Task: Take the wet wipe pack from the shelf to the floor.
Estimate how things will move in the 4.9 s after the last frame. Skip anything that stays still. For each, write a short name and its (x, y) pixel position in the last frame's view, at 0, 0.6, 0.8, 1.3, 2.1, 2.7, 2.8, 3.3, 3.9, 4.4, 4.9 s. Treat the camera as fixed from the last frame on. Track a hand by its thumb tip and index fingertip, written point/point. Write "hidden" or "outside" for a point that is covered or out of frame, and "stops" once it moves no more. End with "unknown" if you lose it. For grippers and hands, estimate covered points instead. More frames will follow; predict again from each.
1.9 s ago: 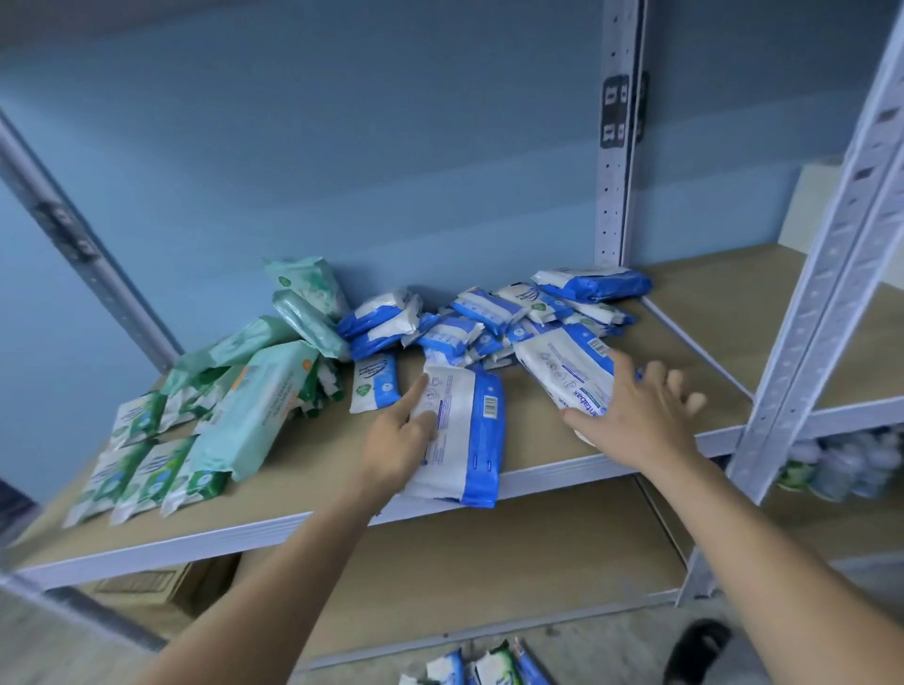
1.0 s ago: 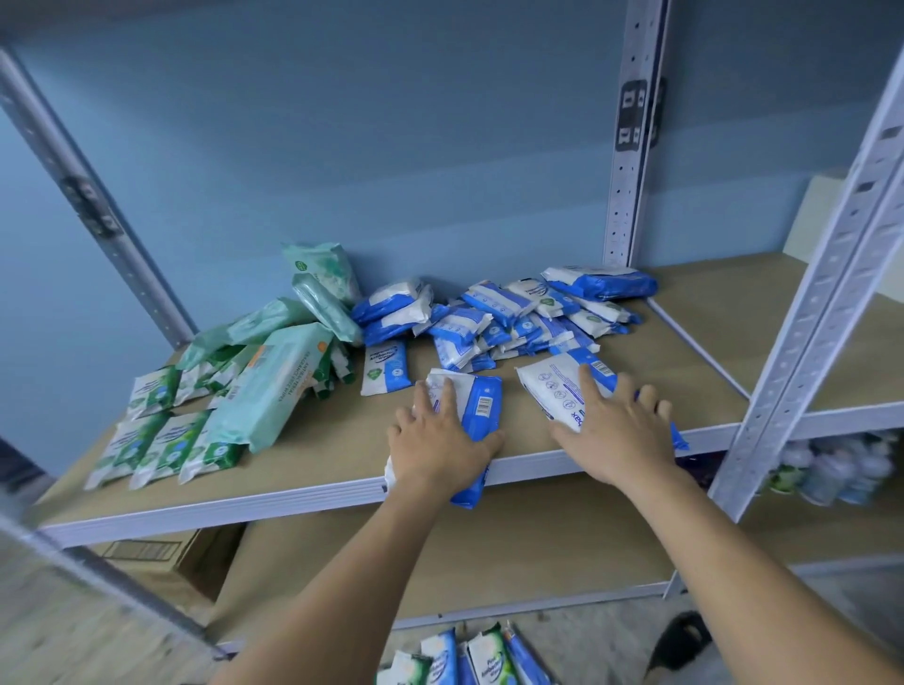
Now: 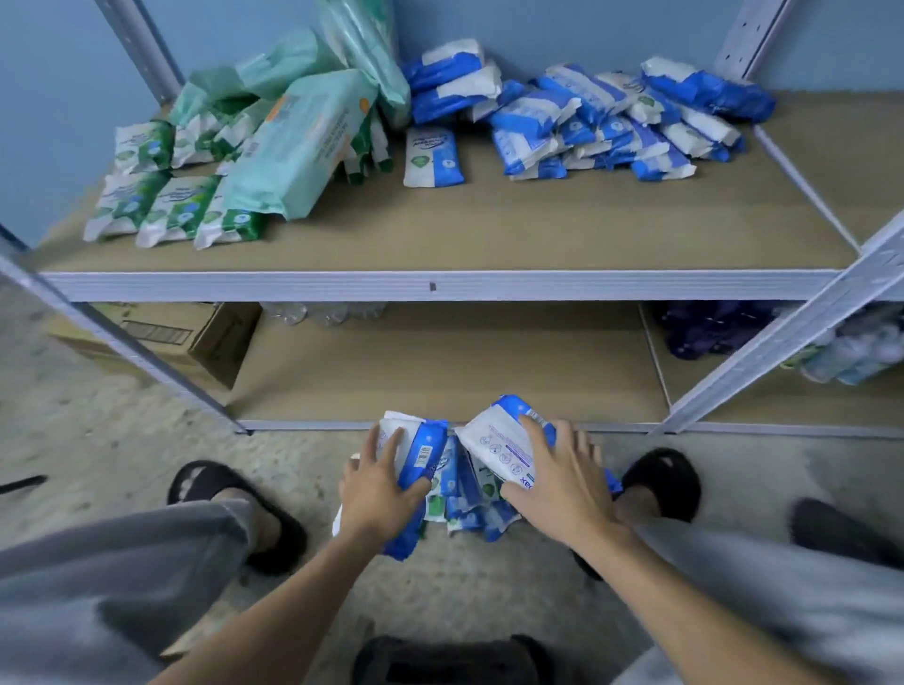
large blue and white wipe pack: (395, 480) (410, 473) stops
large blue and white wipe pack: (530, 455) (491, 473) (493, 478) (495, 466) stops
small green and white wipe pack: (232, 219) (232, 219) (232, 219) (232, 219) (232, 219) (232, 219) (232, 219) (230, 212) (198, 232) (211, 221) (213, 224)
small blue and white wipe pack: (432, 157) (432, 157) (432, 157) (432, 157) (432, 157) (432, 157) (430, 157) (426, 157) (440, 172) (446, 171) (459, 199)
left hand: (427, 473)/(400, 427) (424, 464)/(397, 439) (429, 478)/(405, 444) (419, 474)/(403, 448) (298, 331)/(285, 297) (224, 232)/(214, 215) (224, 230)/(215, 214) (199, 240)/(206, 218) (170, 237)/(183, 217) (238, 254)/(232, 212) (230, 252)/(210, 228)
right hand: (509, 481)/(527, 418) (482, 477)/(498, 444) (486, 493)/(495, 457) (481, 475)/(492, 443) (363, 303)/(378, 286) (407, 181)/(429, 160) (401, 184)/(421, 158) (413, 182)/(427, 167) (417, 182)/(433, 159) (425, 189)/(443, 166) (453, 226)/(470, 197)

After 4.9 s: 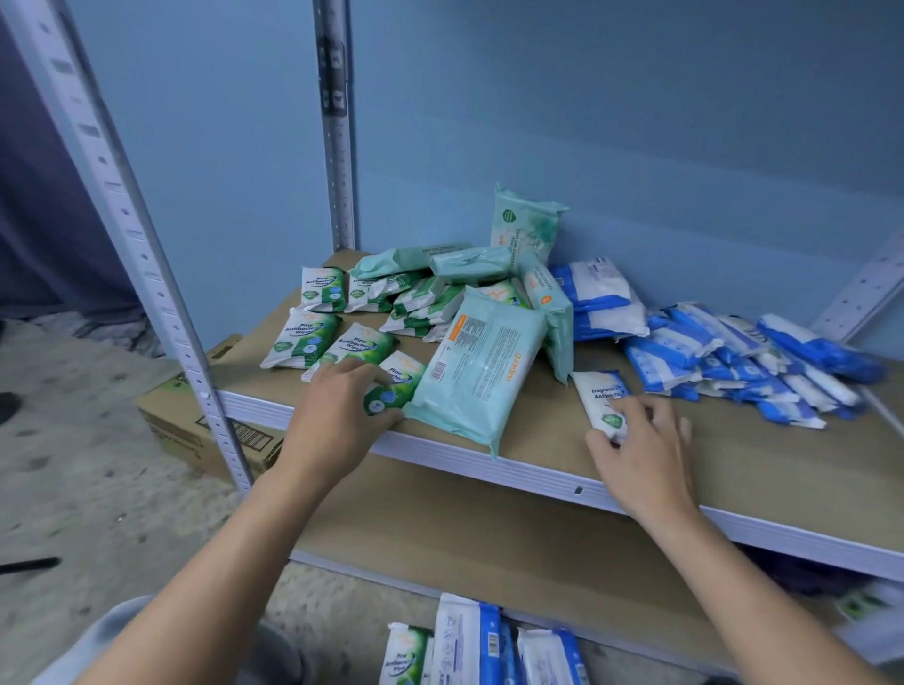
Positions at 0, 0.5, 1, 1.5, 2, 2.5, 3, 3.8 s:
small green and white wipe pack: (393, 384) (384, 400) (384, 528) (403, 638) (416, 656) stops
small blue and white wipe pack: (606, 404) (616, 444) (591, 600) (551, 681) outside stops
large mint green wipe pack: (477, 366) (477, 366) (477, 366) (477, 366) (477, 366) (477, 366) (477, 366) (506, 428)
left hand: (398, 411)/(388, 386) (395, 431)/(382, 403) (407, 570)/(378, 529) (409, 674)/(395, 634) (424, 679)/(416, 644) outside/(414, 668) (470, 669)/(457, 619) (556, 423)/(503, 369)
right hand: (602, 432)/(619, 406) (612, 479)/(633, 451) (580, 666)/(611, 587) outside/(564, 662) outside/(527, 666) outside/(545, 675) (567, 663)/(565, 626) (658, 506)/(652, 468)

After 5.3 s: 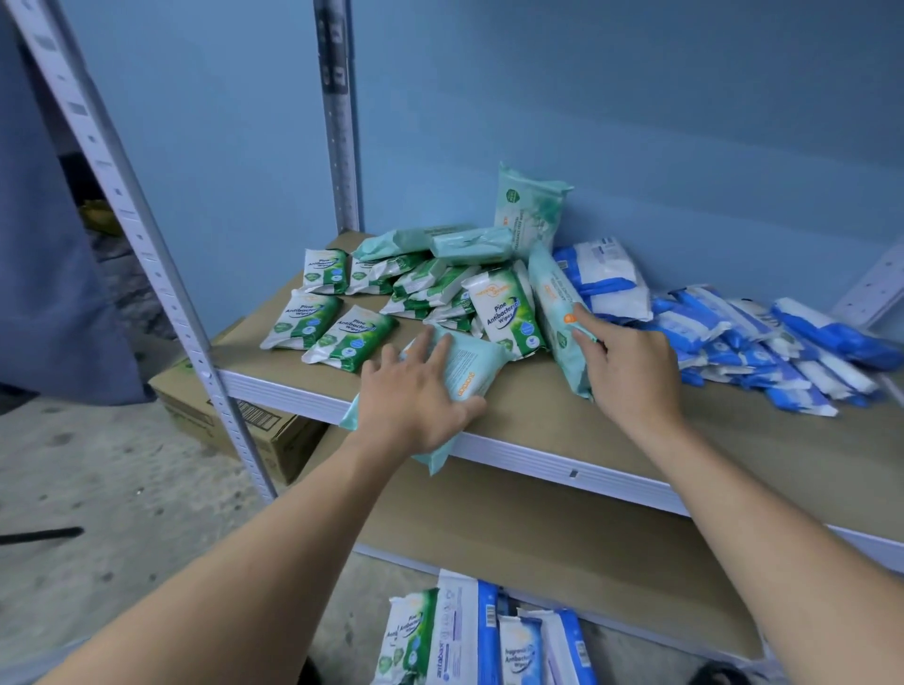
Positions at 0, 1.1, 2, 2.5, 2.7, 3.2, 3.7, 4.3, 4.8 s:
large mint green wipe pack: (431, 391) (431, 392) (438, 495) (435, 626) (466, 639) stops
large mint green wipe pack: (562, 319) (582, 388) (575, 577) (563, 640) (537, 644) stops
small green and white wipe pack: (504, 312) (504, 312) (504, 312) (504, 312) (504, 312) (504, 312) (504, 312) (504, 312) (510, 330)
left hand: (481, 396)/(448, 331) (482, 402)/(451, 330) (469, 561)/(467, 465) (468, 639)/(451, 567) (493, 638)/(462, 587) (495, 643)/(461, 595) (480, 659)/(458, 608) (468, 531)/(456, 487) (375, 361)/(354, 335)
right hand: (577, 329)/(576, 305) (540, 391)/(589, 342) (534, 635)/(595, 530) (535, 641)/(589, 581) (521, 649)/(554, 611) (524, 671)/(552, 627) (543, 667)/(561, 622) (522, 503)/(515, 473) (501, 354)/(539, 317)

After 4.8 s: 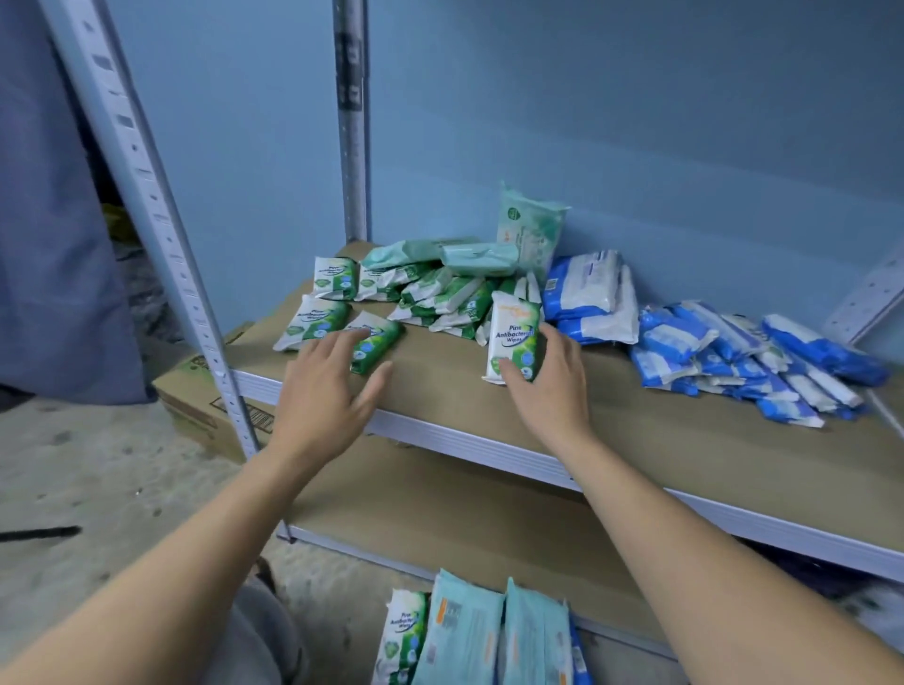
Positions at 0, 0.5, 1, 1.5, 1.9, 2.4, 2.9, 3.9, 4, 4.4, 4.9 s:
small green and white wipe pack: (367, 342) (368, 336) (389, 340) (396, 370) (467, 459) (474, 599) (501, 635) stops
small green and white wipe pack: (513, 339) (522, 340) (524, 342) (526, 381) (566, 477) (599, 622) (583, 659) (596, 666) stops
left hand: (386, 364)/(365, 340) (396, 354)/(379, 335) (403, 354)/(389, 331) (401, 394)/(402, 365) (478, 500)/(483, 464) (485, 628)/(491, 602) (513, 652)/(513, 612) (509, 665)/(505, 631) (506, 655)/(501, 619) (482, 605)/(484, 567) (394, 404)/(395, 387)
right hand: (505, 361)/(541, 327) (502, 363)/(541, 329) (505, 359)/(543, 318) (515, 402)/(540, 355) (562, 519)/(588, 460) (605, 655)/(621, 601) outside/(592, 649) (595, 673)/(589, 665) (592, 662)/(585, 648) (565, 584)/(554, 557) (528, 400)/(527, 383)

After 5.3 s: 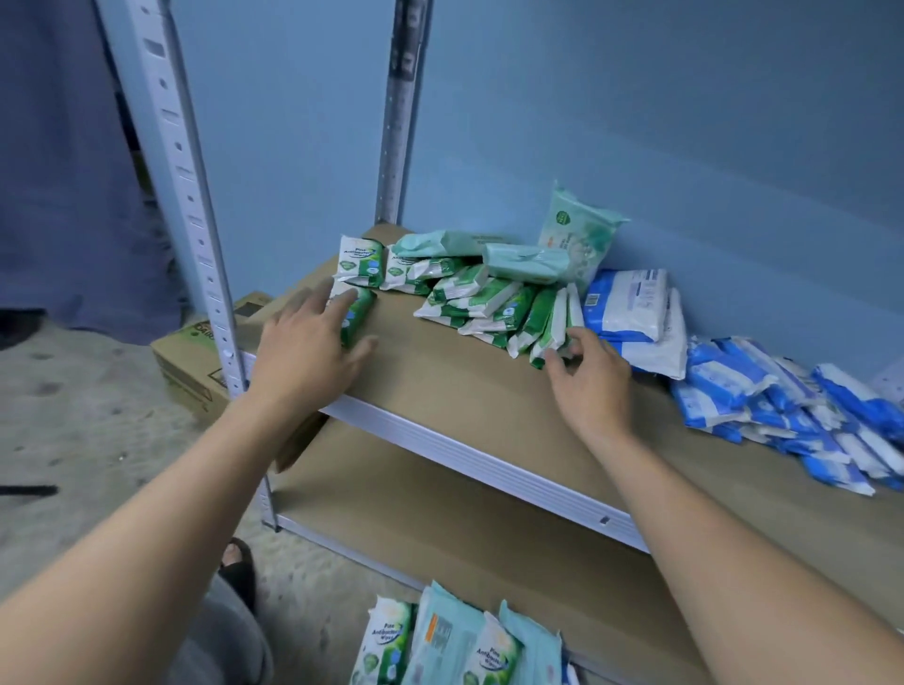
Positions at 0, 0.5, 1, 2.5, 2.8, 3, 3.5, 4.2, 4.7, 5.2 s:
small green and white wipe pack: (346, 311) (346, 307) (410, 342) (426, 570) (364, 624) (376, 628) (389, 639) stops
small green and white wipe pack: (573, 319) (568, 333) (574, 407) (532, 607) (533, 657) (523, 659) (510, 669) (510, 664) stops
left hand: (373, 337)/(353, 290) (368, 341)/(377, 330) (419, 367)/(402, 378) (425, 629)/(439, 578) (375, 641)/(370, 602) (385, 633)/(374, 601) (402, 654)/(401, 618) (392, 666)/(393, 633) (419, 556)/(427, 522) (481, 391)/(484, 370)
right hand: (552, 350)/(564, 335) (575, 352)/(575, 361) (630, 418)/(623, 414) (529, 644)/(546, 598) (538, 676)/(543, 654) (530, 672)/(532, 650) outside/(516, 649) (479, 675)/(490, 637) (534, 547)/(536, 511) (573, 407)/(582, 383)

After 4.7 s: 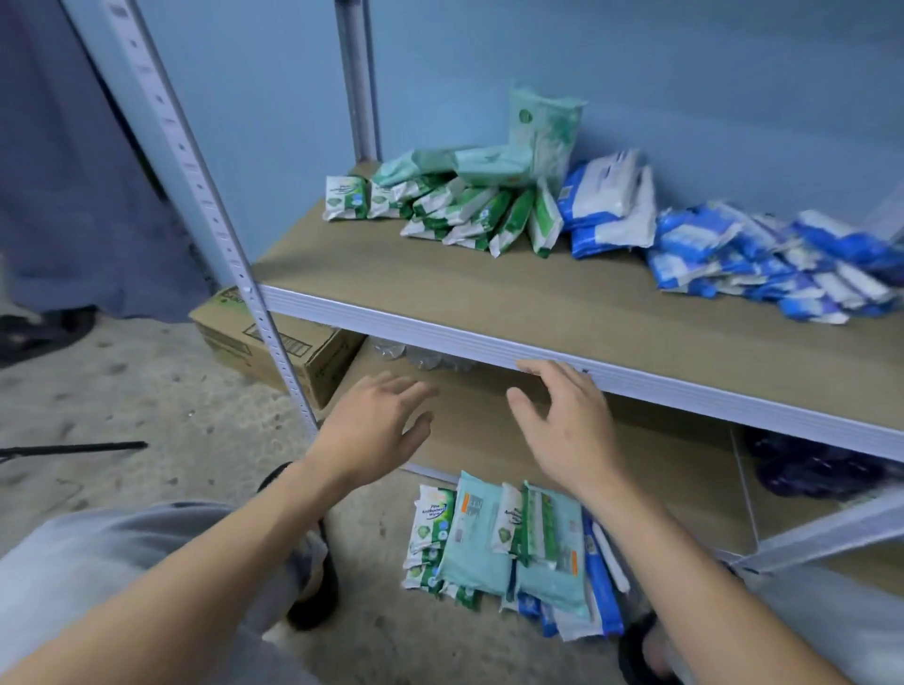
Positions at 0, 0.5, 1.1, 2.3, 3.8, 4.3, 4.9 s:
small green and white wipe pack: hidden (462, 196) (447, 201) (430, 275) (425, 285) (495, 403) (498, 491)
small green and white wipe pack: (544, 217) (544, 217) (546, 220) (573, 303) (565, 303) (573, 421) (584, 530)
left hand: (427, 415)/(431, 392) (459, 277)/(460, 259) (453, 224)/(455, 210) (416, 304)/(434, 289) (440, 314)/(412, 273) (489, 442)/(486, 392) (500, 509)/(484, 491)
right hand: (516, 389)/(517, 366) (546, 281)/(553, 261) (545, 223)/(550, 216) (597, 305)/(594, 300) (554, 316)/(580, 304) (568, 459)/(596, 408) (579, 534)/(600, 525)

